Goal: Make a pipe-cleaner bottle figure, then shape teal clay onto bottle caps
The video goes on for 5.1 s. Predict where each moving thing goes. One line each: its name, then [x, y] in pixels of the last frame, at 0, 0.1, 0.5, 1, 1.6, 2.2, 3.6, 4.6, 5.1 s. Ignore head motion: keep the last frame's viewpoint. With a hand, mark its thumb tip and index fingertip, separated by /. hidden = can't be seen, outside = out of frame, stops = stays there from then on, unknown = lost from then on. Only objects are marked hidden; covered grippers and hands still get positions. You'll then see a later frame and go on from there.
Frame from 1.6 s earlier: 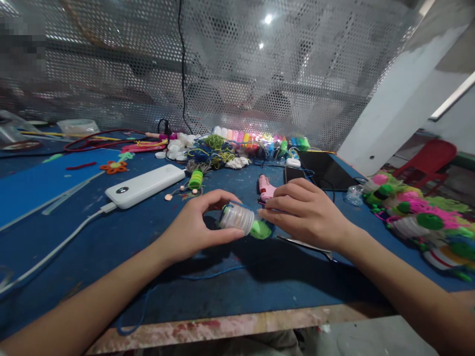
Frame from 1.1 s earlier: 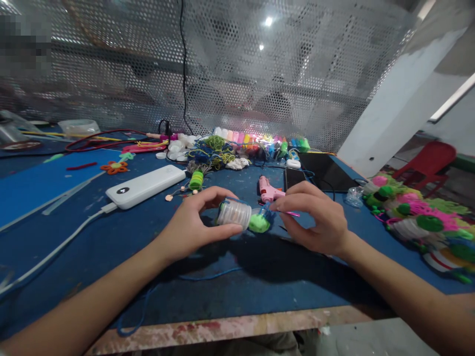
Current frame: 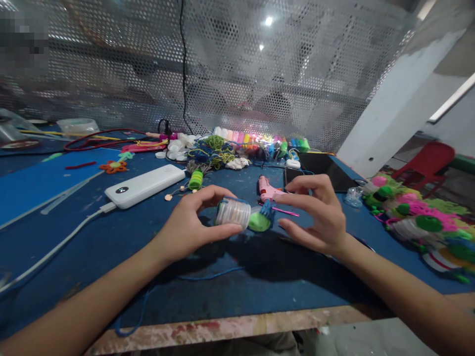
bottle figure with green head and blue hair: [242, 215] [241, 214] [243, 218] [244, 219] [240, 208] [227, 195] [294, 152] [392, 200] [386, 200]
left hand: [241, 228]/[236, 203] [243, 227]/[235, 203] [244, 230]/[234, 207] [245, 233]/[235, 210] [241, 216]/[230, 202] [234, 210]/[223, 194] [195, 181]/[200, 180] unknown
right hand: [278, 221]/[270, 208] [279, 215]/[273, 213] [266, 221]/[273, 220] [266, 220]/[278, 217] [278, 197]/[279, 198] [228, 190]/[237, 188] [290, 136]/[313, 138] [387, 193]/[402, 194] [385, 194]/[402, 202]

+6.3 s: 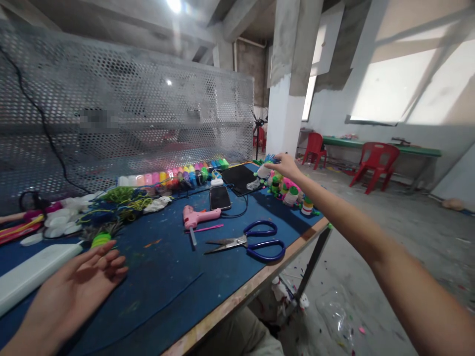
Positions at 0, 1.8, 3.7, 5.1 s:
long blue yarn strand: [166, 307] [166, 307] [161, 221] [159, 247]
right hand: [265, 167]/[272, 169] [252, 187]/[254, 180] [94, 220]/[94, 237] [116, 280]/[126, 270]

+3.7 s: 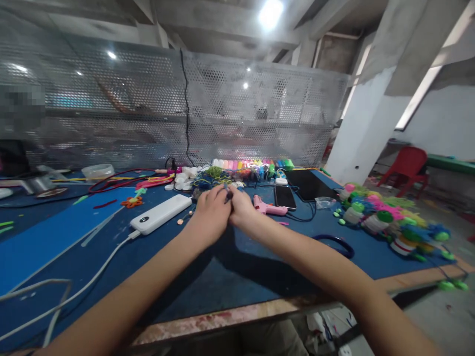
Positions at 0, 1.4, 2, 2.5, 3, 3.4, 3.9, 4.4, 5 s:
long blue yarn strand: [229, 196] [215, 216] [214, 220] [263, 210] [314, 200] hidden hidden hidden hidden
small doll in green yarn dress: [201, 203] [201, 203] [201, 203] [201, 203] [201, 203] [201, 203] [187, 192] [179, 191] [179, 191]
left hand: [229, 214]/[239, 210] [203, 225]/[206, 224] [201, 225]/[205, 225] [198, 220]/[198, 222] [202, 219]/[200, 221] [200, 221]/[200, 223] [196, 221]/[196, 223] [194, 210]/[197, 214] [239, 182]/[244, 182]
right hand: [215, 180]/[211, 191] [209, 225]/[213, 222] [208, 229]/[211, 226] unknown

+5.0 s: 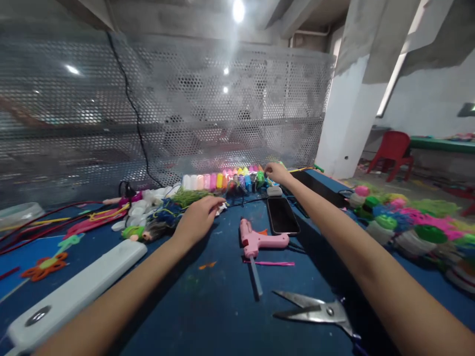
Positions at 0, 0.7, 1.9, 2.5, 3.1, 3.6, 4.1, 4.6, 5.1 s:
clear pack of multicolored clay: [225, 182] [225, 180] [236, 182] [226, 180] [234, 184] [232, 184] [234, 179] [235, 181] [243, 181]
tangle of green and blue yarn: [178, 207] [178, 207] [178, 207] [178, 207] [193, 201] [180, 182] stops
left hand: [218, 209]/[226, 206] [245, 188]/[245, 171] [224, 186]/[225, 177] [250, 179]/[244, 186] [208, 167]/[211, 164] [194, 181]/[207, 174] [245, 188]/[246, 182] stops
right hand: [263, 174]/[263, 172] [249, 173]/[252, 169] [258, 170]/[260, 168] [248, 175]/[243, 176] [249, 174]/[245, 176] [259, 164]/[257, 166] [250, 188]/[243, 174] [249, 176]/[250, 181] [268, 134]/[272, 146]

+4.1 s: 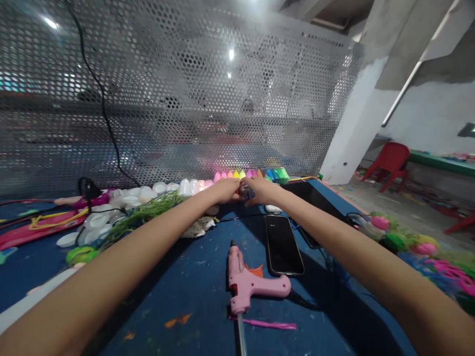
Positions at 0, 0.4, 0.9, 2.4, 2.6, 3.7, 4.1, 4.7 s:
clear pack of multicolored clay: [229, 188] [230, 190] [240, 192] [233, 192] [233, 192] [235, 193] [235, 186] [232, 148]
left hand: [241, 200]/[243, 193] [242, 198]/[242, 193] [242, 198]/[242, 195] [220, 159]/[231, 166] [233, 170]/[238, 171] [253, 189]/[251, 189] [209, 191]/[209, 184] [215, 162]/[211, 152]
right hand: [248, 202]/[241, 184] [248, 188]/[248, 194] [278, 141]/[282, 156] unknown

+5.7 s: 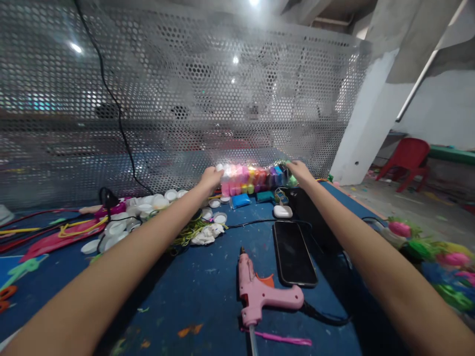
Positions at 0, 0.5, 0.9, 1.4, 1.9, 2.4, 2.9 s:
teal clay packet: [264, 197] [264, 197] [264, 197] [260, 198] [219, 222] [114, 306] outside
left hand: [228, 171]/[226, 170] [227, 168]/[232, 181] unknown

